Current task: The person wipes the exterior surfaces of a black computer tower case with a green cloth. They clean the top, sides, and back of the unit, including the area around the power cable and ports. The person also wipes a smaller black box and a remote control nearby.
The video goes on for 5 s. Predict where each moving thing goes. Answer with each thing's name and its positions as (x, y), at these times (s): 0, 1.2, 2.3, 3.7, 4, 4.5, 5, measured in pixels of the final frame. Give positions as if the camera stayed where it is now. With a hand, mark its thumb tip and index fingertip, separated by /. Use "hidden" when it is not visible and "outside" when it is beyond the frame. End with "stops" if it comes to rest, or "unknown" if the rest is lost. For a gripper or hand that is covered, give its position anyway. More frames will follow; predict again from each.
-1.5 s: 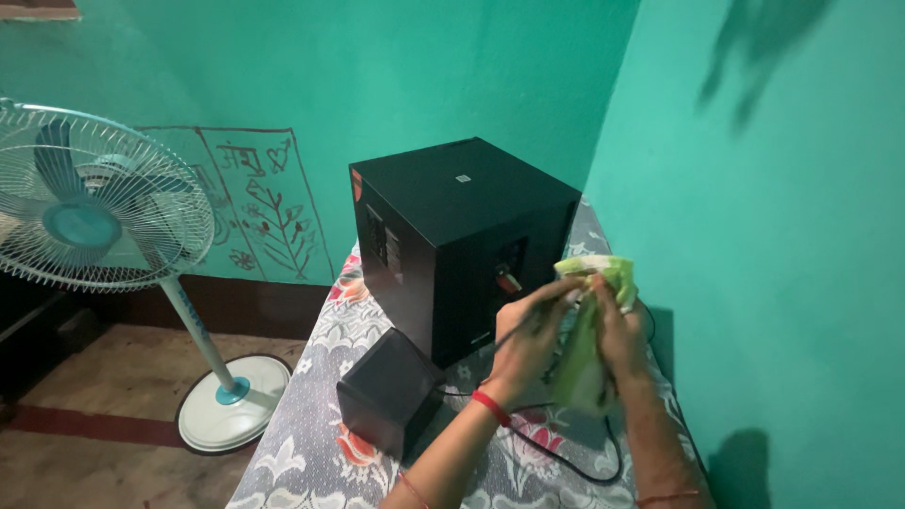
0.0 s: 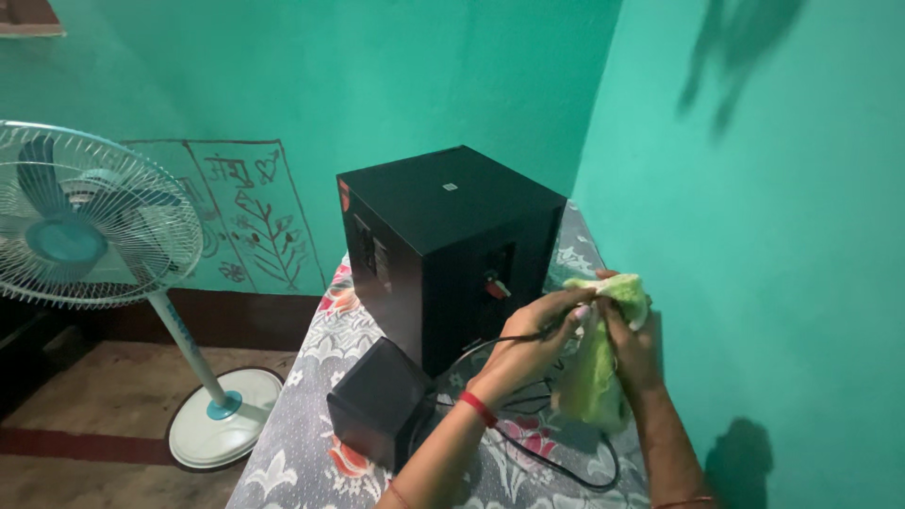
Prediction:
green cloth: (600, 339) (614, 309) (627, 283) (579, 349) (640, 325) (618, 304) (618, 308)
black power cable: (520, 339) (556, 281) (559, 254) (541, 286) (578, 283) (586, 278) (576, 323)
left hand: (583, 314)/(594, 286) (521, 283)/(538, 275) (475, 261)/(492, 243) (504, 255)/(509, 232) (499, 286)/(521, 284) (586, 299)/(591, 265) (552, 342)/(557, 331)
right hand: (605, 296)/(598, 277) (607, 288)/(638, 276) (628, 265)/(653, 255) (565, 321)/(567, 299) (629, 295)/(630, 289) (600, 268)/(600, 264) (594, 275)/(601, 267)

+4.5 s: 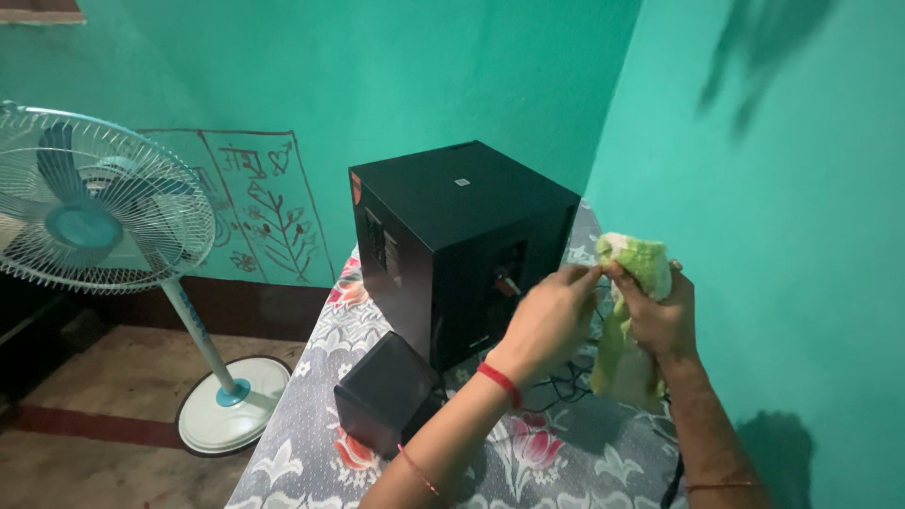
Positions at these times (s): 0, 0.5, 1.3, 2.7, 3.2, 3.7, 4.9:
green cloth: (629, 304) (629, 309) (580, 282) (647, 264) (624, 269) (630, 263) (625, 258)
black power cable: (598, 277) (587, 322) (558, 292) (588, 286) (581, 280) (584, 285) (588, 271)
left hand: (597, 298)/(604, 264) (562, 340)/(567, 329) (551, 302)/(550, 303) (527, 326)/(550, 297) (566, 319)/(541, 320) (570, 316)/(544, 326) (569, 284)/(581, 267)
right hand: (612, 268)/(612, 263) (606, 274)/(613, 267) (556, 261)/(565, 238) (638, 229)/(653, 213) (617, 245)/(624, 223) (619, 236)/(632, 221) (610, 238)/(627, 213)

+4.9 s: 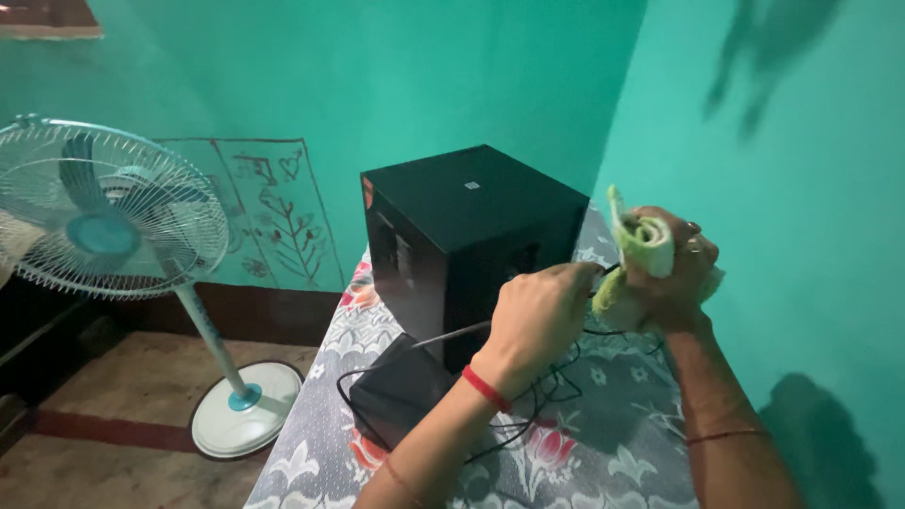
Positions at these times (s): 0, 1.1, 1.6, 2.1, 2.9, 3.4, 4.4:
green cloth: (639, 260) (605, 270) (581, 295) (595, 272) (560, 341) (638, 335) (525, 256)
black power cable: (602, 273) (581, 271) (530, 368) (536, 362) (555, 397) (559, 409) (526, 438)
left hand: (584, 287)/(596, 270) (569, 283)/(577, 282) (533, 271)/(548, 296) (568, 276)/(565, 288) (533, 243)/(537, 225) (596, 330)/(586, 280) (516, 272)/(506, 240)
right hand: (623, 240)/(641, 214) (603, 240)/(608, 233) (582, 269)/(591, 264) (594, 260)/(602, 257) (579, 312)/(573, 309) (641, 306)/(678, 307) (513, 393)/(536, 351)

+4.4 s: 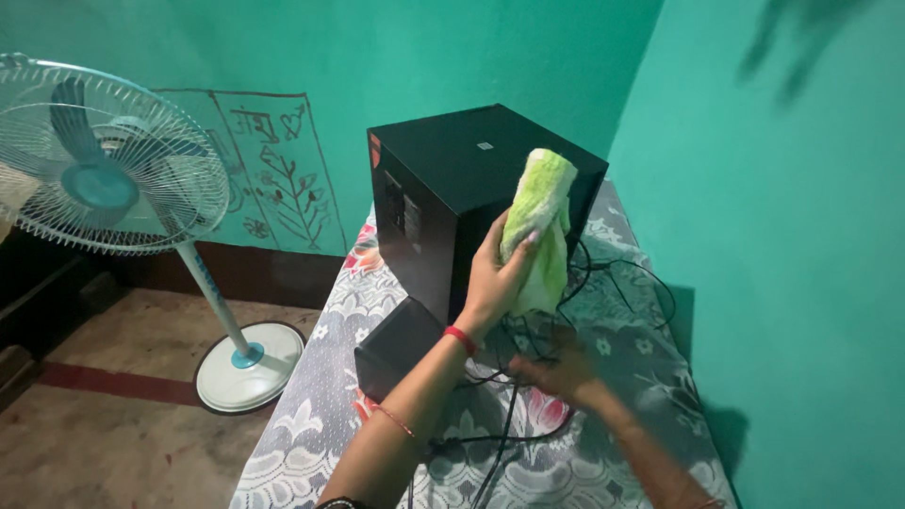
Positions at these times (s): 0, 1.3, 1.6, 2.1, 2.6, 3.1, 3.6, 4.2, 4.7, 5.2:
green cloth: (539, 226) (515, 253) (531, 262) (510, 274) (540, 293) (564, 290) (627, 293) (593, 336) (640, 306) (643, 280)
black power cable: (530, 410) (536, 406) (551, 418) (561, 411) (666, 355) (653, 379) stops
left hand: (529, 242)/(519, 209) (509, 250)/(516, 230) (533, 268)/(521, 236) (517, 280)/(505, 250) (546, 303)/(540, 269) (572, 302)/(542, 252) (582, 335)/(604, 294) (570, 292)/(579, 264) (587, 357)/(581, 331) (583, 312)/(582, 291)
right hand: (518, 366)/(542, 324) (662, 288)/(685, 263) (570, 341)/(583, 320) (506, 447)/(505, 430) (653, 377)/(650, 372) (619, 341)/(615, 313) (620, 298)/(611, 295) (583, 340)/(581, 325) (629, 299)/(641, 278) (636, 282)/(633, 265)

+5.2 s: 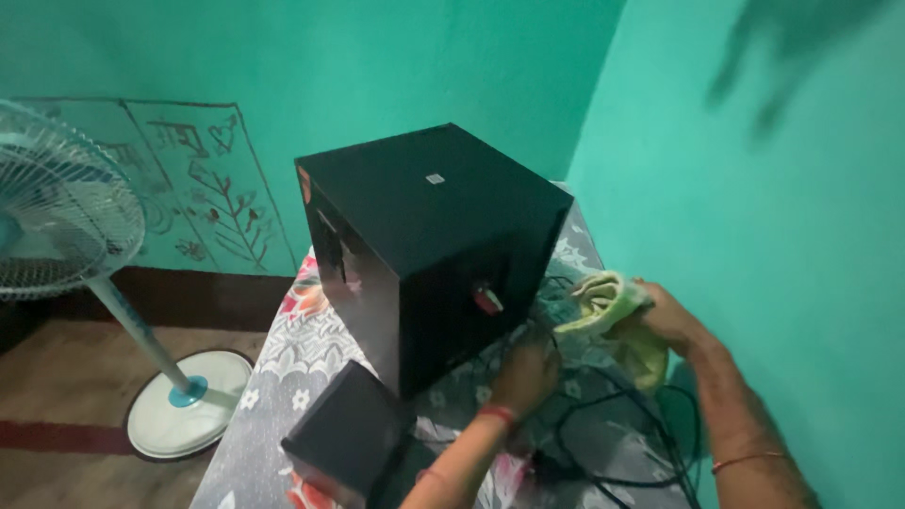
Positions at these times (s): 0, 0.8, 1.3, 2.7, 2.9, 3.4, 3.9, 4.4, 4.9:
green cloth: (619, 320) (689, 260) (506, 277) (670, 299) (583, 312) (478, 277) (450, 325) (460, 331) (448, 316)
large black box-shaped case: (428, 254) (428, 254) (428, 254) (428, 254) (428, 254) (443, 264) (449, 249) (455, 251) (442, 244)
left hand: (556, 356)/(554, 331) (511, 278)/(519, 298) (459, 267)/(515, 250) (575, 383)/(580, 319) (485, 307)/(470, 261) (422, 268)/(409, 239) (397, 265)/(367, 230) (367, 207)/(333, 201) (361, 204)/(337, 193)
right hand: (613, 323)/(608, 302) (683, 242)/(673, 208) (493, 295)/(497, 269) (670, 291)/(692, 284) (575, 311)/(585, 297) (448, 295)/(460, 281) (428, 328)/(459, 312) (447, 328)/(471, 315) (438, 324)/(456, 311)

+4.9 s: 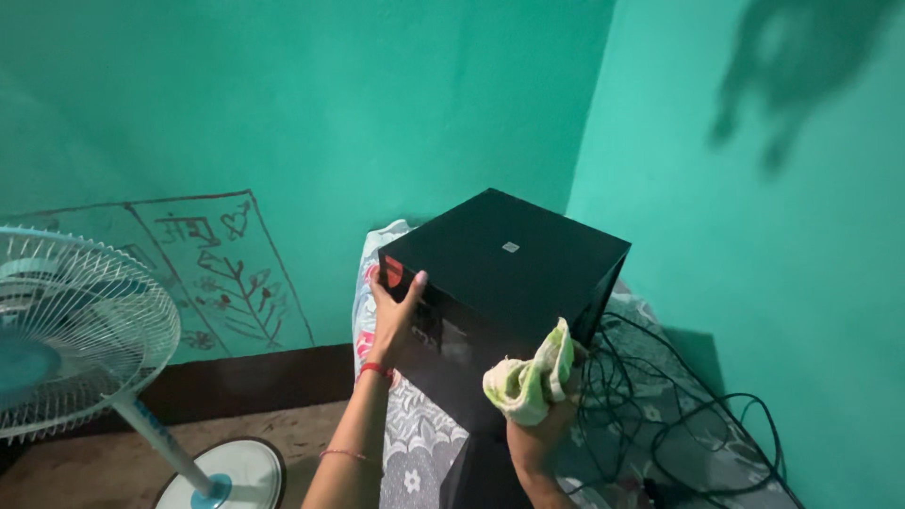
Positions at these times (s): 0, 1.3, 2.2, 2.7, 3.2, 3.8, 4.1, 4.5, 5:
green cloth: (530, 378) (736, 363) (565, 270) (583, 280) (597, 307) (586, 314) (586, 320) (595, 336) (597, 335)
large black box-shaped case: (502, 304) (567, 329) (571, 326) (570, 333) (556, 347) (536, 350) (516, 347) (515, 343) (516, 339)
left hand: (420, 280)/(381, 269) (519, 379)/(445, 339) (494, 306)/(493, 290) (484, 315)/(486, 297) (509, 333)/(511, 303) (497, 329)/(497, 303) (496, 349)/(491, 315) (497, 317)/(497, 323) (507, 317)/(507, 319)
right hand: (522, 387)/(537, 371) (740, 357)/(747, 342) (539, 280)/(567, 225) (556, 283)/(572, 249) (559, 302)/(588, 278) (550, 306)/(585, 290) (550, 306)/(593, 300) (558, 321)/(602, 317) (561, 320)/(605, 318)

